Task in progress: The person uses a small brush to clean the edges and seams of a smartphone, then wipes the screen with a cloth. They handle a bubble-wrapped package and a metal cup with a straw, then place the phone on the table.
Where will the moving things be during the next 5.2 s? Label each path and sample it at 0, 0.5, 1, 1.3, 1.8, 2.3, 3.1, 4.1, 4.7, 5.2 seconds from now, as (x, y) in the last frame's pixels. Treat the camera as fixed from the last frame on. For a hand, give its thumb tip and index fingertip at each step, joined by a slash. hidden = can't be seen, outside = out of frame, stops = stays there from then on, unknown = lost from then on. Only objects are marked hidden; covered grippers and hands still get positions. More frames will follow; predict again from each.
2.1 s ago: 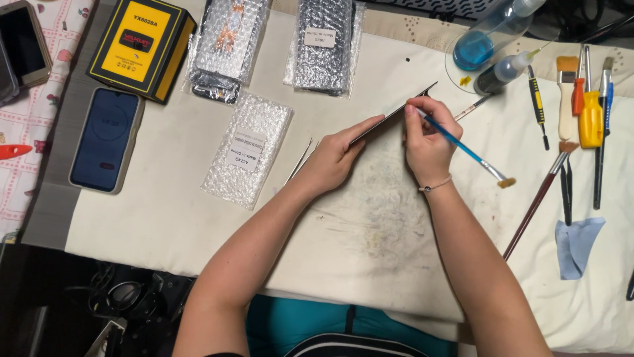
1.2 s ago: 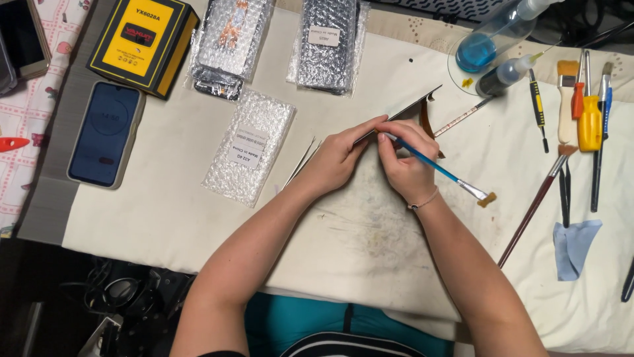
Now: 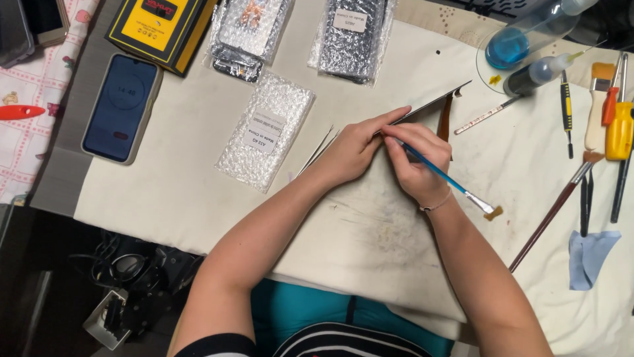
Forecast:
black smartphone screen panel with orange flex cable: (424, 107) (420, 106) (421, 107) (421, 109) (420, 110) (420, 110) (421, 108) (419, 105) (425, 104) (445, 102)
blue double-ended small brush: (442, 174) (462, 163) (481, 154) (495, 146) (515, 132) (525, 125) (467, 155) (432, 171) (469, 175) (542, 145)
left hand: (383, 131)/(410, 108) (381, 130)/(407, 108) (381, 130)/(409, 110) (381, 131)/(409, 111) (381, 132)/(408, 112) (382, 132)/(409, 113) (383, 130)/(409, 109) (380, 131)/(406, 107) (389, 119)/(399, 107) (450, 112)/(475, 77)
right hand: (389, 135)/(384, 128) (413, 119)/(409, 111) (438, 107)/(434, 98) (453, 102)/(452, 91) (471, 91)/(471, 81) (468, 90)/(467, 83) (423, 111)/(420, 101) (389, 130)/(383, 121) (425, 118)/(421, 107) (479, 96)/(480, 86)

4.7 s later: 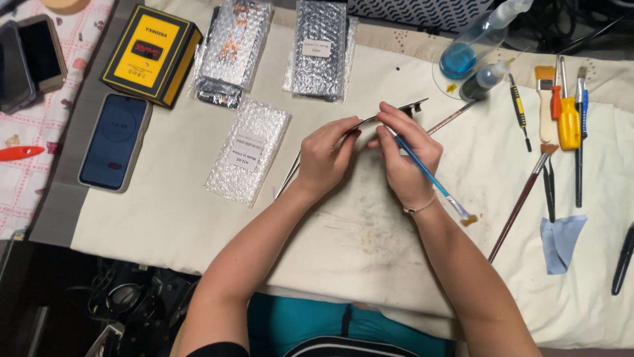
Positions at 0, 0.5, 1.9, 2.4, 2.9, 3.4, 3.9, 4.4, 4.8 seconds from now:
black smartphone screen panel with orange flex cable: (384, 115) (399, 111) (400, 127) (398, 127) (396, 126) (406, 130) stops
blue double-ended small brush: (427, 173) (487, 139) (509, 130) (480, 160) (430, 209) (460, 199) (506, 147) (505, 127) (508, 131)
left hand: (356, 131)/(363, 120) (404, 119)/(419, 87) (364, 132)/(421, 99) (363, 137)/(418, 99) (364, 141)/(422, 94) (381, 148)/(428, 97) (380, 145)/(425, 100) (375, 149)/(422, 100) (375, 151)/(422, 102)
right hand: (383, 126)/(378, 117) (428, 103)/(427, 95) (417, 121)/(413, 115) (394, 136)/(391, 130) (378, 151)/(382, 146) (404, 138)/(405, 136) (437, 114)/(432, 108) stops

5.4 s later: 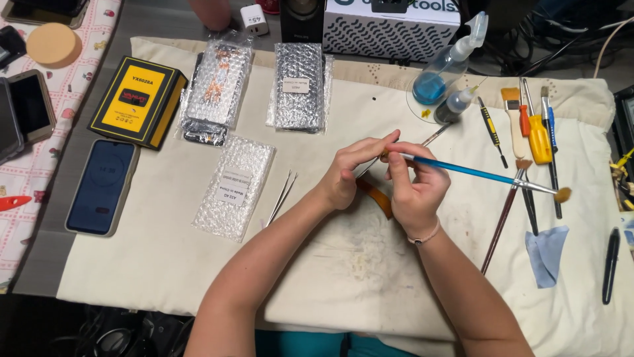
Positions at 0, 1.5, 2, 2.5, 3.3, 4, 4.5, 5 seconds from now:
blue double-ended small brush: (473, 173) (436, 213) (462, 183) (474, 163) (485, 164) (469, 175) (446, 197) (435, 205)
left hand: (335, 178)/(395, 132) (360, 173)/(394, 130) (367, 171)/(393, 130) (358, 168)/(392, 130) (357, 180)/(394, 134) (347, 177)/(393, 131) stops
right hand: (390, 150)/(387, 148) (374, 165)/(374, 160) (394, 148)/(393, 142) (404, 137)/(401, 131) (406, 141)/(404, 138) (385, 157)/(383, 154) (367, 171)/(364, 168) (366, 170)/(361, 164)

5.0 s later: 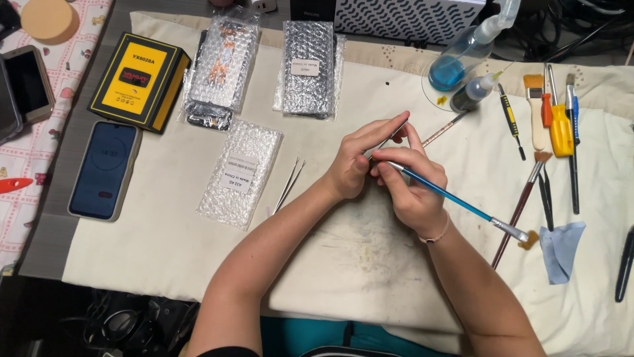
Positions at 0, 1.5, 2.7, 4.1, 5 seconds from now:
black smartphone screen panel with orange flex cable: (386, 141) (387, 151) (385, 141) (369, 154) (354, 197)
blue double-ended small brush: (454, 199) (487, 175) (440, 210) (498, 152) (485, 183)
left hand: (357, 164)/(403, 113) (359, 167)/(407, 118) (358, 184)/(396, 108) (341, 185)/(348, 158) (346, 171)/(327, 180)
right hand: (380, 159)/(375, 153) (413, 135)/(411, 129) (370, 163)/(366, 157) (444, 136)/(439, 134) (426, 187)/(429, 189)

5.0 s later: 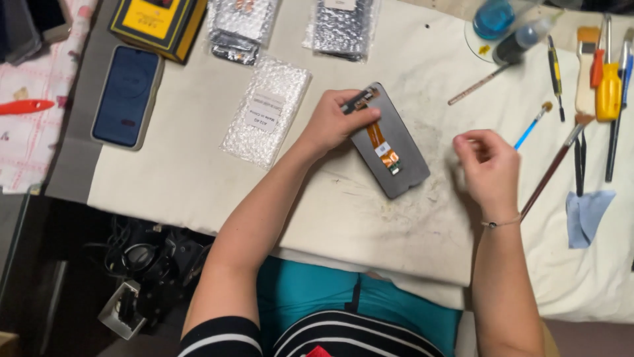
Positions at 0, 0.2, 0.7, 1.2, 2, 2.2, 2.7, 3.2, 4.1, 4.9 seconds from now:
black smartphone screen panel with orange flex cable: (387, 140) (379, 148) (370, 109) (366, 92) (363, 91) (363, 93) (359, 96) (362, 91) (366, 90) (371, 87)
clear spray bottle of blue liquid: (502, 13) (502, 13) (502, 13) outside (418, 160) (429, 140) (509, 1) stops
light blue cleaning cloth: (586, 216) (586, 216) (586, 216) (586, 216) (586, 216) (586, 216) (586, 216) (586, 216) (377, 113) (384, 130)
left hand: (382, 111)/(361, 121) (388, 124)/(379, 85) (356, 90)/(392, 88) (335, 61)/(387, 62) (337, 64)/(385, 69) (336, 61)/(385, 67) (330, 65)/(384, 76) (331, 62)/(383, 68) (334, 68)/(383, 71) (345, 59)/(388, 71)
right hand: (459, 139)/(461, 142) (397, 147)/(395, 130) (415, 78)/(448, 38) outside (385, 128)/(399, 127) (413, 91)/(415, 83) outside outside (353, 127)/(364, 101) (364, 150)/(370, 120)

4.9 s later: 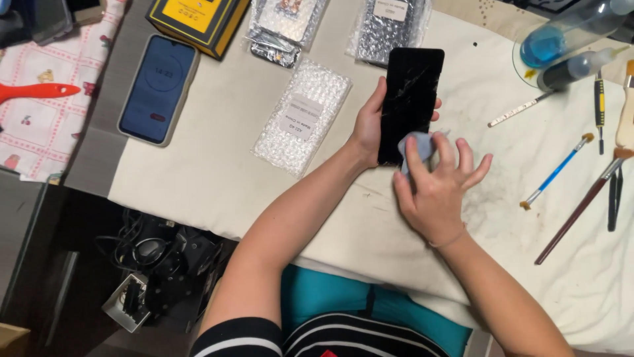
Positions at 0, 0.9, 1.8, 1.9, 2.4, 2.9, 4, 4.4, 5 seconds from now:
black smartphone screen panel with orange flex cable: (410, 106) (416, 115) (417, 115) (418, 113) (416, 117) (417, 119) (418, 125) (426, 121) (424, 126)
light blue cleaning cloth: (419, 152) (404, 116) (399, 119) (390, 138) (417, 87) (408, 144) (423, 107) (390, 148) (429, 122)
left hand: (386, 74)/(431, 92) (405, 81)/(435, 109) (407, 86)/(434, 102) (407, 85)/(436, 103) (400, 86)/(425, 99) (408, 86)/(440, 111) (414, 90)/(440, 122) (418, 88)/(447, 126) (425, 88)/(443, 132)
right hand: (395, 170)/(405, 140) (404, 135)/(387, 129) (400, 131)/(384, 127) (392, 148)/(375, 145) (418, 107)/(401, 93) (395, 156)/(384, 152) (391, 164)/(418, 105) (372, 206)/(389, 143) (411, 189)/(428, 123)

